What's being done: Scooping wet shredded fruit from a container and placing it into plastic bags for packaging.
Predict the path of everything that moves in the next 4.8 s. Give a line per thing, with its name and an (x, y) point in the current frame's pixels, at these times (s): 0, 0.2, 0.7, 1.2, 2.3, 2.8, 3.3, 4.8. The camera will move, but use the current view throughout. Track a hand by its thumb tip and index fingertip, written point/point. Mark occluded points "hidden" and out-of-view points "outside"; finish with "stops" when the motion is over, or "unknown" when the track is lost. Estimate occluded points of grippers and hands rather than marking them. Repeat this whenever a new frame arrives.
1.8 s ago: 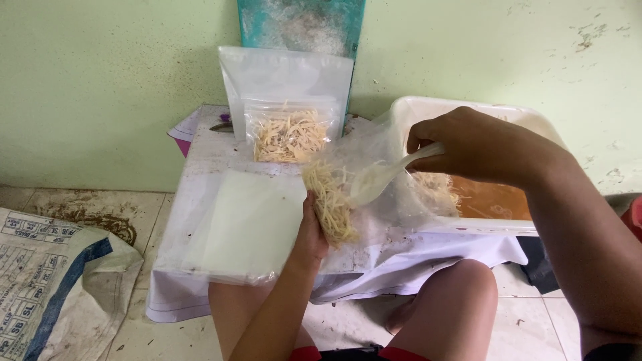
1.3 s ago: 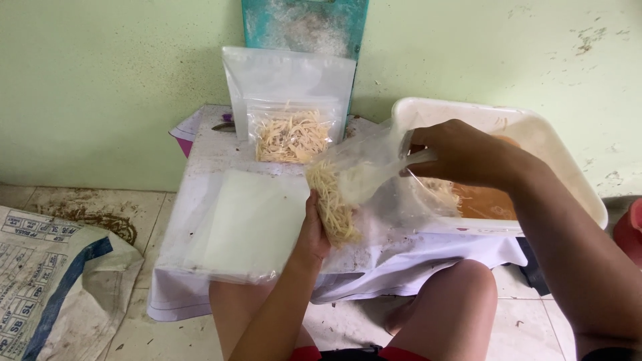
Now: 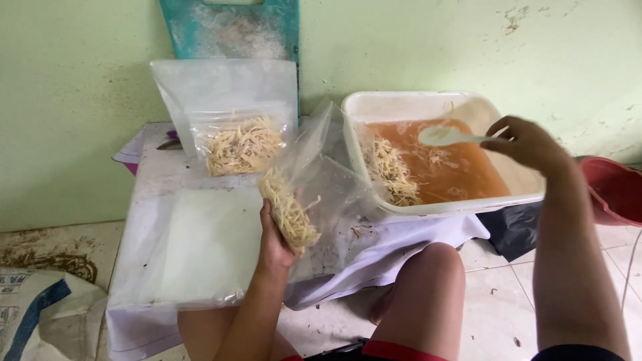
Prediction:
white plastic rice paddle: (463, 138) (451, 175) (485, 117) (442, 121) (381, 144) (446, 185) (407, 187) (437, 151)
right hand: (485, 146)/(492, 137) (473, 173)/(476, 175) (504, 121)/(499, 127) (454, 140)/(458, 141) (393, 156)/(384, 151) (473, 180)/(455, 181) (419, 187)/(414, 187) (450, 150)/(446, 150)

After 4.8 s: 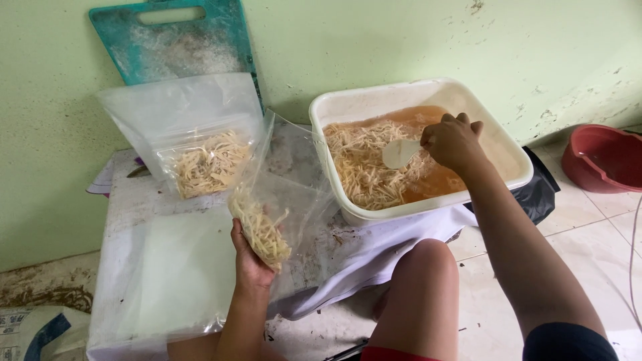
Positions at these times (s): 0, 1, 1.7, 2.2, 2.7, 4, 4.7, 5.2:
white plastic rice paddle: (413, 148) (463, 139) (409, 150) (499, 147) (483, 175) (441, 110) (405, 151) (415, 140)
right hand: (426, 146)/(423, 147) (483, 134)/(482, 137) (422, 149)/(418, 145) (521, 138)/(518, 139) (496, 157)/(497, 157) (455, 126)/(463, 118) (428, 167)/(426, 153) (437, 161)/(434, 145)

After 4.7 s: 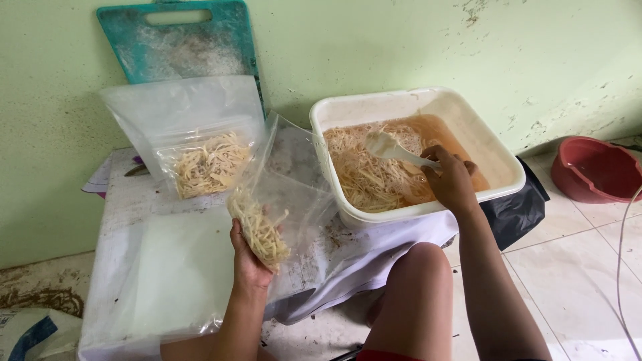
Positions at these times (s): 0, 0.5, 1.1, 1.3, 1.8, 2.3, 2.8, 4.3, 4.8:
white plastic rice paddle: (403, 154) (414, 144) (421, 144) (420, 144) (419, 134) (333, 146) (276, 201) (281, 205) (287, 196)
right hand: (425, 170)/(423, 157) (435, 164)/(431, 149) (437, 164)/(437, 148) (435, 165)/(438, 148) (437, 154)/(442, 140) (370, 147)/(359, 129) (289, 195)/(287, 186) (302, 202)/(297, 190) (311, 197)/(307, 183)

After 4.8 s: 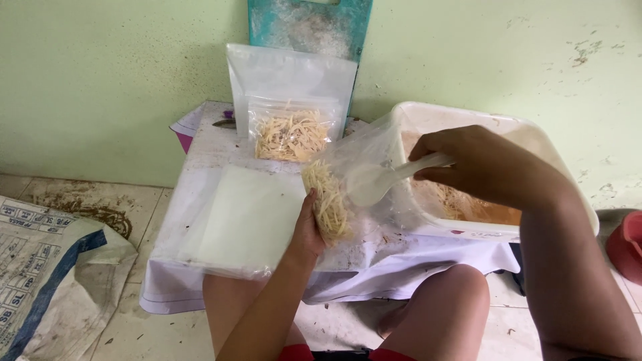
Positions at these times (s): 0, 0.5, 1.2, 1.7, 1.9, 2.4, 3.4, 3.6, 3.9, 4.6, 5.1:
white plastic rice paddle: (394, 174) (493, 159) (469, 207) stops
clear plastic bag of shredded fruit: (345, 187) (341, 188) (349, 173) (384, 170) (378, 180) (342, 181) (362, 206) (361, 206) (366, 205) (362, 213) (360, 213)
left hand: (314, 192)/(332, 188) (311, 193)/(329, 187) (305, 175)/(319, 170) (320, 189)/(343, 168) (336, 218)/(343, 189) (335, 241)/(326, 212) (335, 244)/(331, 235) (340, 240)/(332, 231) (331, 233)/(326, 226) (340, 242)/(331, 230) (337, 239)/(332, 233)
right hand: (423, 180)/(418, 168) (534, 180)/(525, 168) (389, 236)/(396, 206) (376, 227)/(384, 189) (407, 226)/(409, 188) (386, 238)/(393, 210) (376, 247)/(369, 231) (377, 243)/(373, 234) (382, 240)/(382, 237) (383, 247)/(390, 254) (385, 243)/(380, 238)

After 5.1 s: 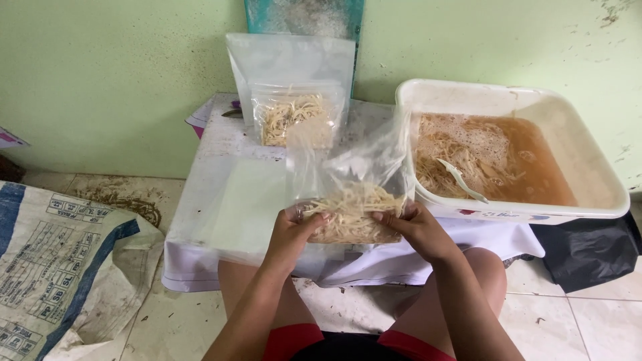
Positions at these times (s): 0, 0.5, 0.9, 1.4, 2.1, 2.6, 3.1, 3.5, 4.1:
clear plastic bag of shredded fruit: (352, 194) (352, 195) (354, 196) (351, 199) (326, 185) (324, 196) (322, 201) (323, 201) (330, 185)
left hand: (328, 219)/(325, 214) (328, 210)/(331, 202) (334, 213)/(335, 199) (330, 218)/(330, 205) (284, 177)/(291, 166) (268, 186)/(277, 183) (284, 197)/(267, 165) (290, 199)/(285, 179) (341, 228)/(324, 189)
right hand: (378, 223)/(374, 219) (375, 212)/(377, 221) (370, 209)/(377, 207) (360, 218)/(367, 211) (359, 169)/(350, 159) (372, 172)/(364, 173) (369, 180)/(366, 169) (360, 191)/(360, 192) (345, 177)/(347, 174)

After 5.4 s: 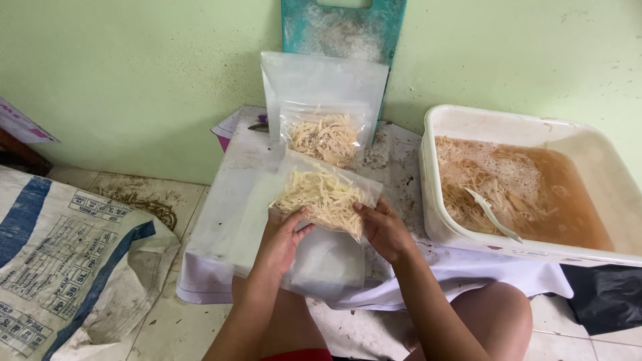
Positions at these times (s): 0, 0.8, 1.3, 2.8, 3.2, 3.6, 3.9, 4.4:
clear plastic bag of shredded fruit: (326, 196) (317, 152) (319, 148) (320, 143) stops
left hand: (304, 211)/(288, 198) (300, 157)/(272, 162) (298, 157)/(279, 150) (316, 169)/(311, 159) (395, 207)/(403, 188) (403, 207)/(403, 203) (429, 241)/(432, 229) (425, 243)/(416, 234)
right hand: (357, 205)/(354, 189) (353, 145)/(357, 142) (361, 136)/(361, 139) (340, 172)/(337, 165) (349, 187)/(346, 182) (369, 201)/(367, 200) (375, 201)/(374, 202) (381, 198)/(378, 202)

